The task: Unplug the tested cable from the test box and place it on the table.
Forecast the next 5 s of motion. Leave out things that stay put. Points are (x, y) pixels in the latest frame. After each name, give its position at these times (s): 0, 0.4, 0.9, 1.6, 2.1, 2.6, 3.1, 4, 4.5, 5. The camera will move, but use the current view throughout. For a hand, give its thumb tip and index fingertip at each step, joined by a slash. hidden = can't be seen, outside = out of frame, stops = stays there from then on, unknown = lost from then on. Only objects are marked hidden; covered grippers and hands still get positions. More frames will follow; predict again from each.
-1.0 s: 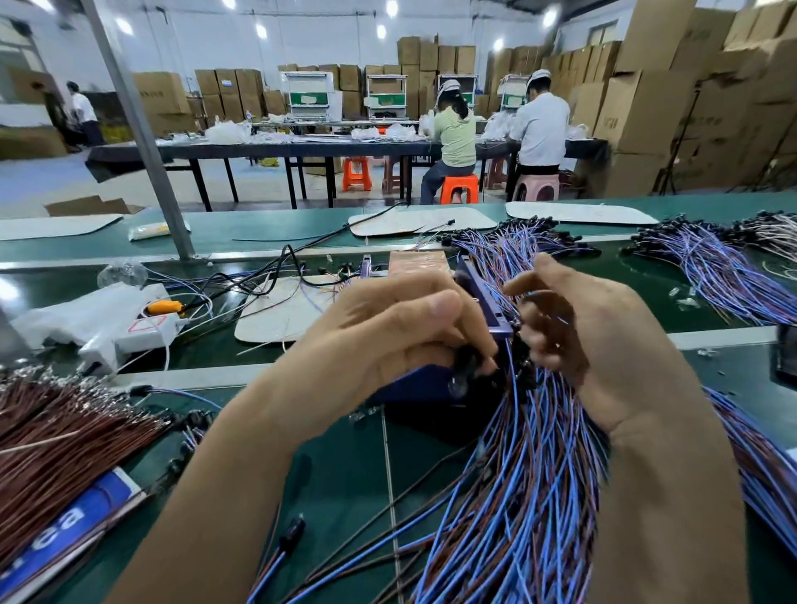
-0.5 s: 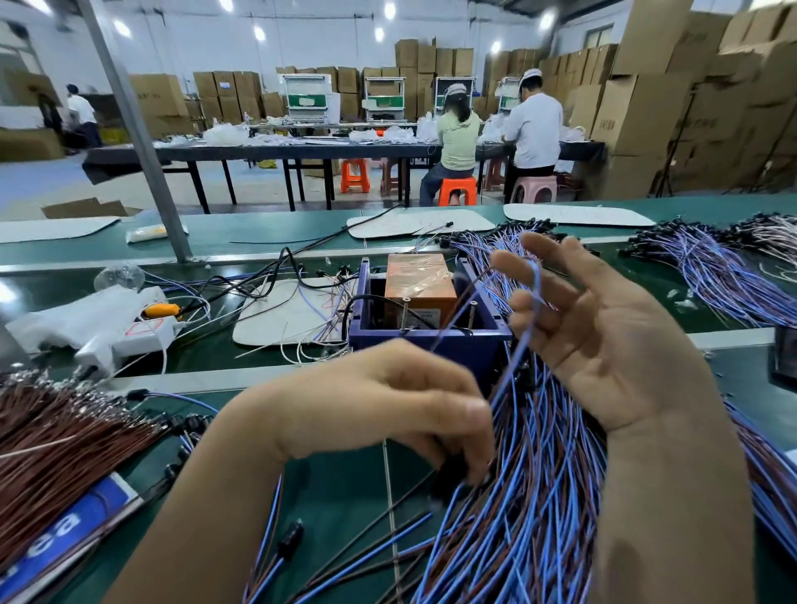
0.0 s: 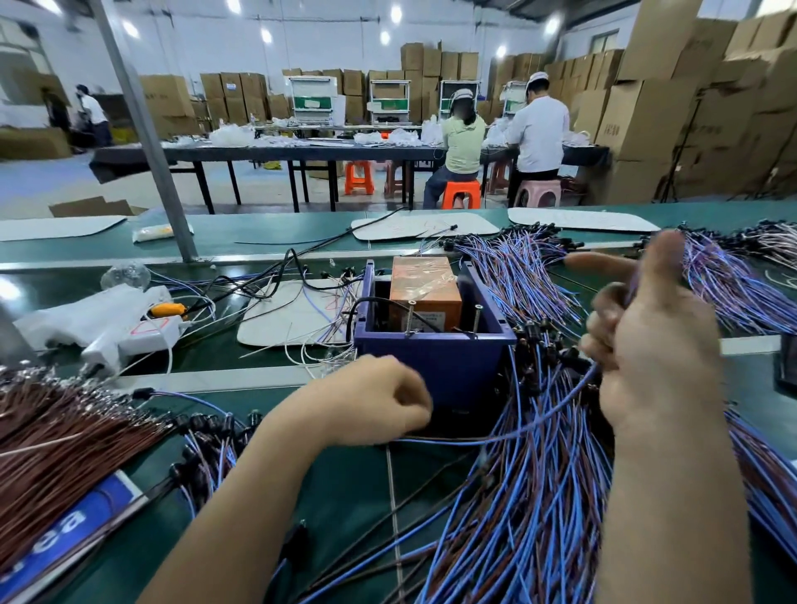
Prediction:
blue and brown cable with black socket: (536, 421) (485, 484) (477, 486) (467, 503) (470, 503) (470, 506) (470, 503) (490, 478) (457, 286) hidden
left hand: (427, 411)/(431, 416) (466, 323)/(483, 329) (466, 325)/(468, 325) (402, 326)/(408, 330) (390, 322)/(396, 325) (390, 323)/(395, 325) (389, 321)/(395, 324) (430, 310)/(448, 302) unknown
right hand: (661, 231)/(566, 260) (479, 320)/(481, 317) (466, 327)/(470, 329) (503, 338)/(498, 338) (497, 336)/(494, 337) (495, 335)/(487, 338) (493, 337)/(486, 342) (432, 311)/(436, 310) (480, 359)/(482, 361) (570, 384)/(515, 386)

